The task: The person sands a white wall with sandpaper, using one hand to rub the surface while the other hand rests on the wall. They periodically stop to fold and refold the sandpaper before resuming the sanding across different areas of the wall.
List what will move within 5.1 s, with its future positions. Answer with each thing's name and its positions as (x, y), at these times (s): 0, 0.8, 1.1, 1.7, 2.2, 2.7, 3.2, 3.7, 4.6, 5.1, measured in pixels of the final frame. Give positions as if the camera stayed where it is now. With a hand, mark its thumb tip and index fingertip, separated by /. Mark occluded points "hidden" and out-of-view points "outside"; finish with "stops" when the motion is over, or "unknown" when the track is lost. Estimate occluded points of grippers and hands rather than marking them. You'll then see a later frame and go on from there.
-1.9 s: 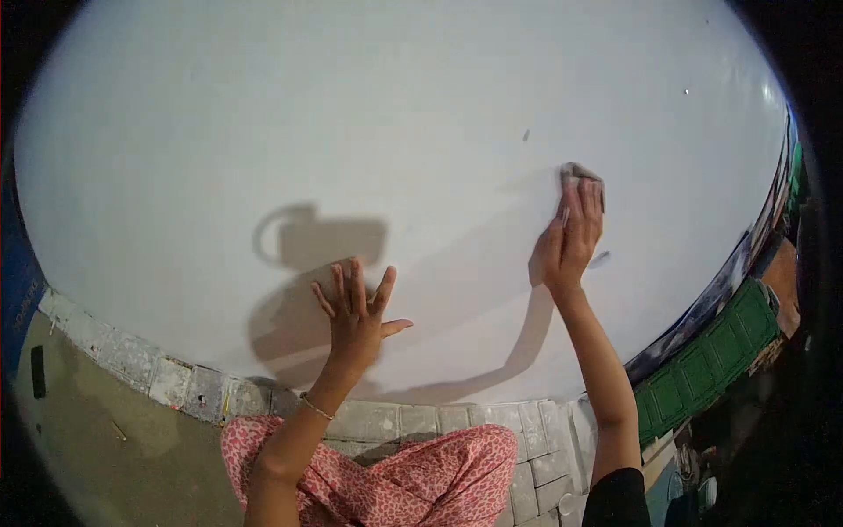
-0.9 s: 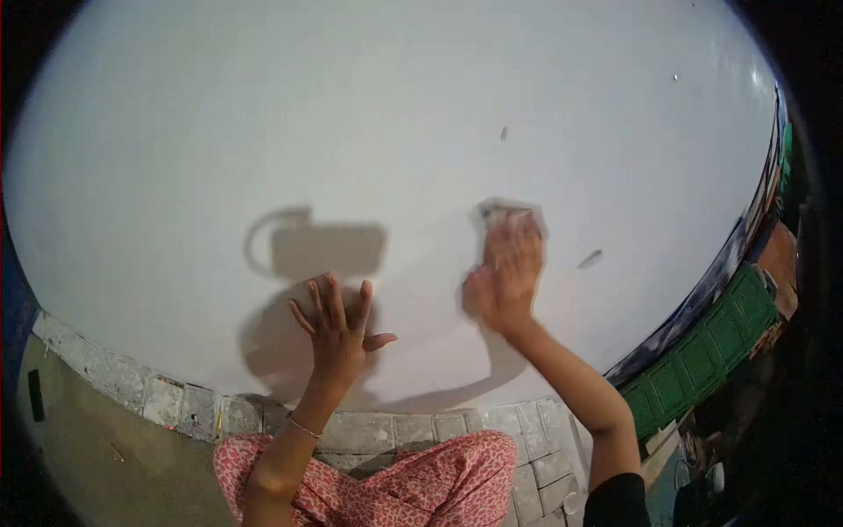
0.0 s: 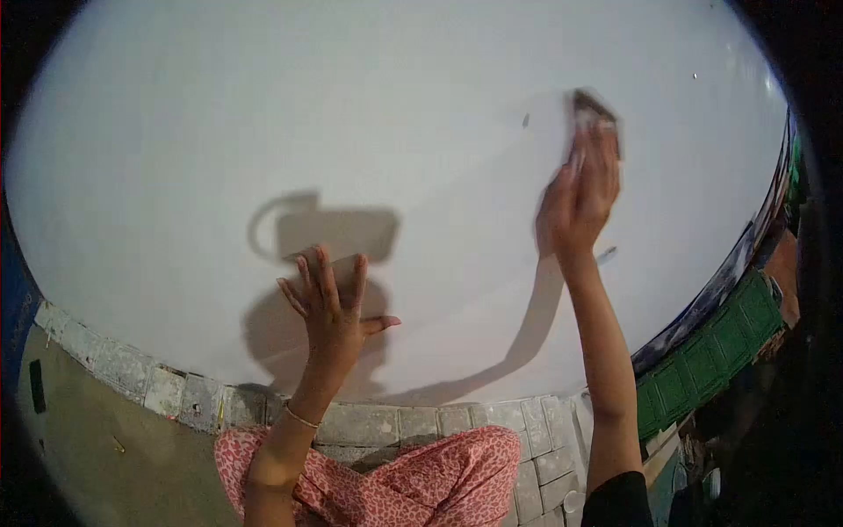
folded sandpaper piece: (594, 116) (566, 124) (511, 166) (638, 92) (617, 108) (558, 146) (477, 244) (460, 257) (551, 124) (641, 98)
right hand: (559, 171)/(574, 128) (537, 195)/(536, 156) (516, 218)/(501, 182) (594, 135)/(618, 100) (578, 166)/(596, 124) (540, 206)/(545, 162) (503, 281)/(481, 258) (497, 287)/(471, 262) (515, 195)/(538, 142) (607, 145)/(633, 109)

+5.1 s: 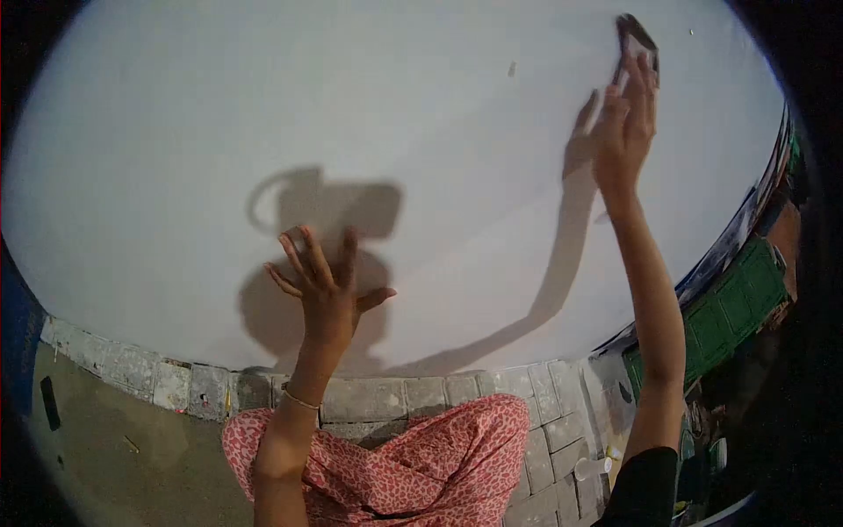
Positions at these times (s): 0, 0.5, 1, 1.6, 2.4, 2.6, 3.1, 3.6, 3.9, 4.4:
folded sandpaper piece: (636, 47) (394, 260) (282, 222) (359, 253) (499, 222) (481, 261) (528, 151) (458, 106) outside (528, 180)
left hand: (396, 293)/(353, 230) (434, 329)/(416, 267) (350, 258)/(283, 218) (394, 284)/(367, 245) (494, 275)/(518, 232) (472, 299)/(503, 264) (522, 227)/(553, 183) (495, 183)/(507, 119) (498, 25)/outside (522, 231)/(553, 197)
right hand: (603, 96)/(629, 59) (432, 308)/(406, 282) (423, 401)/(415, 386) (426, 379)/(411, 381) stops

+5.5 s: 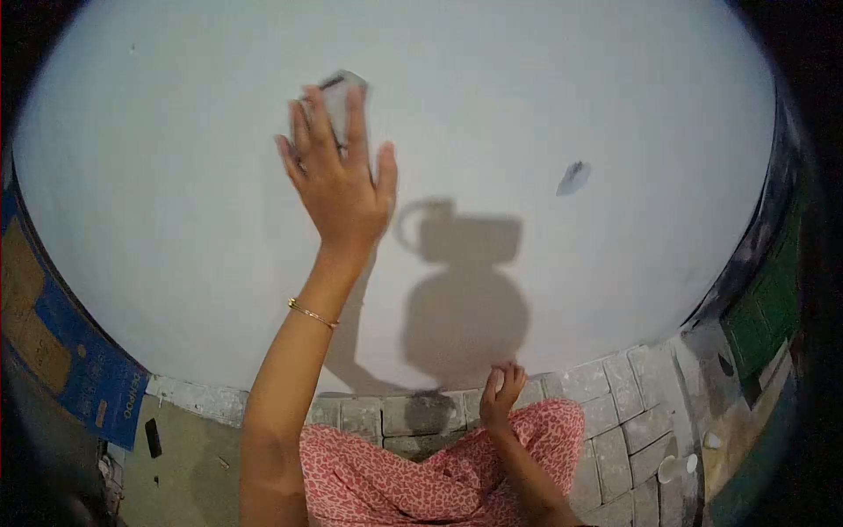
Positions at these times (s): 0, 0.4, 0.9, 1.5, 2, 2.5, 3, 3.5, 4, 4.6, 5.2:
folded sandpaper piece: (336, 108) (265, 86) (290, 62) (289, 60) (375, 69) (266, 82) (328, 267) (336, 309) (375, 308) (380, 139) (345, 108)
left hand: (385, 143)/(356, 91) (316, 105)/(278, 64) (338, 98)/(310, 48) (319, 110)/(315, 50) (405, 125)/(408, 63) (326, 103)/(282, 58) (334, 281)/(327, 267) (343, 312)/(333, 296) (362, 312)/(367, 306) (397, 314)/(343, 271) (398, 316)/(341, 273)
right hand: (492, 372)/(496, 365) (457, 196)/(469, 153) (456, 200)/(469, 153) (458, 201)/(473, 154) (453, 205)/(470, 155) (452, 201)/(468, 155) (413, 247)/(386, 218) (367, 318)/(338, 290) (373, 310)/(372, 292) (396, 202)/(369, 165) (376, 180)/(339, 143)

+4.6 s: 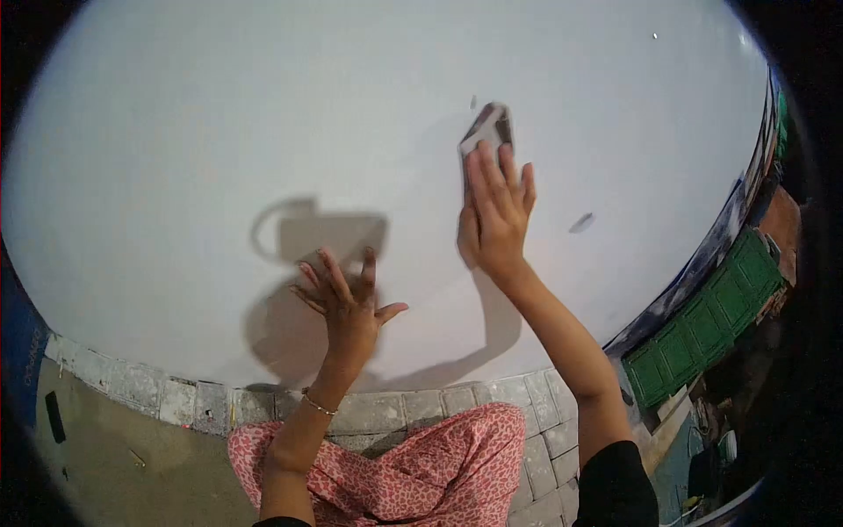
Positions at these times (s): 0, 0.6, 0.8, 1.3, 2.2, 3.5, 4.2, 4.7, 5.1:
folded sandpaper piece: (487, 138) (479, 97) (626, 101) (510, 183) (563, 174) (530, 184) (426, 131) (599, 62) (643, 78)
right hand: (470, 198)/(470, 157) (469, 173)/(461, 124) (594, 118)/(618, 90) (503, 237)/(496, 198) (532, 232)/(543, 190) (518, 236)/(519, 200) (446, 204)/(428, 158) (560, 101)/(589, 68) (610, 91)/(632, 68)

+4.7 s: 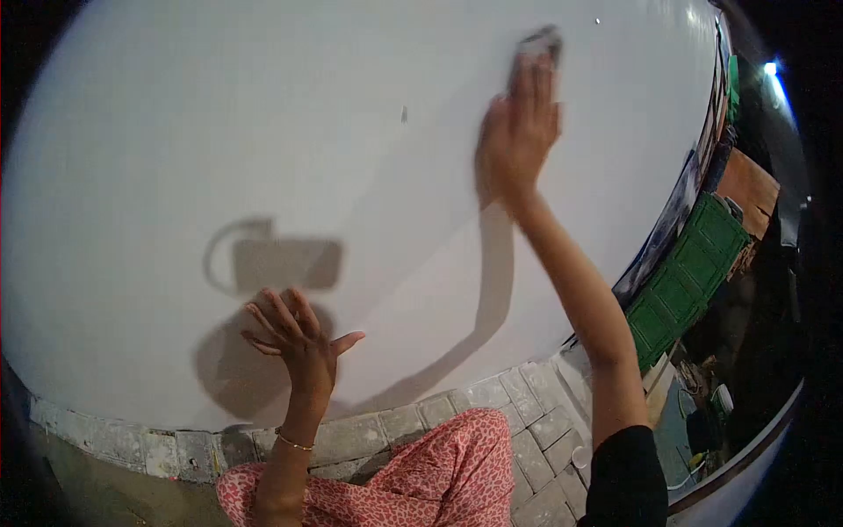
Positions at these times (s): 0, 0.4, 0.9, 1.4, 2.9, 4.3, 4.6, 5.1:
folded sandpaper piece: (536, 55) (585, 66) (487, 131) (416, 227) (552, 46) (349, 264) (529, 174) (402, 294)
right hand: (497, 101)/(526, 63) (550, 84)/(573, 58) (464, 208)/(467, 159) (450, 270)/(424, 246) (518, 90)/(538, 51) (389, 296)/(361, 277) (504, 226)/(518, 189) (421, 315)/(404, 300)

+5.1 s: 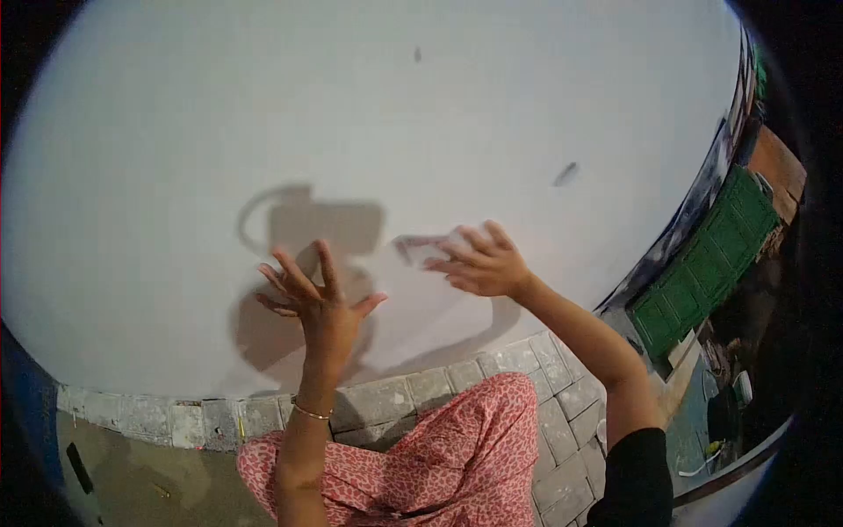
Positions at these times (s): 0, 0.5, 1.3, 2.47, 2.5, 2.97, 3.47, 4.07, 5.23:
folded sandpaper piece: (428, 250) (394, 182) (396, 265) (421, 253) (414, 271) (422, 427) hidden hidden hidden
left hand: (378, 300)/(316, 241) (381, 299)/(320, 241) (383, 300)/(324, 240) (382, 299)/(327, 242) (382, 299)/(327, 243) (378, 308)/(331, 258) stops
right hand: (449, 273)/(430, 257) (410, 239)/(391, 205) (428, 290)/(400, 270) (459, 274)/(452, 269) (449, 290)/(439, 282) (430, 486)/(421, 456) (402, 523)/(417, 506) outside unknown

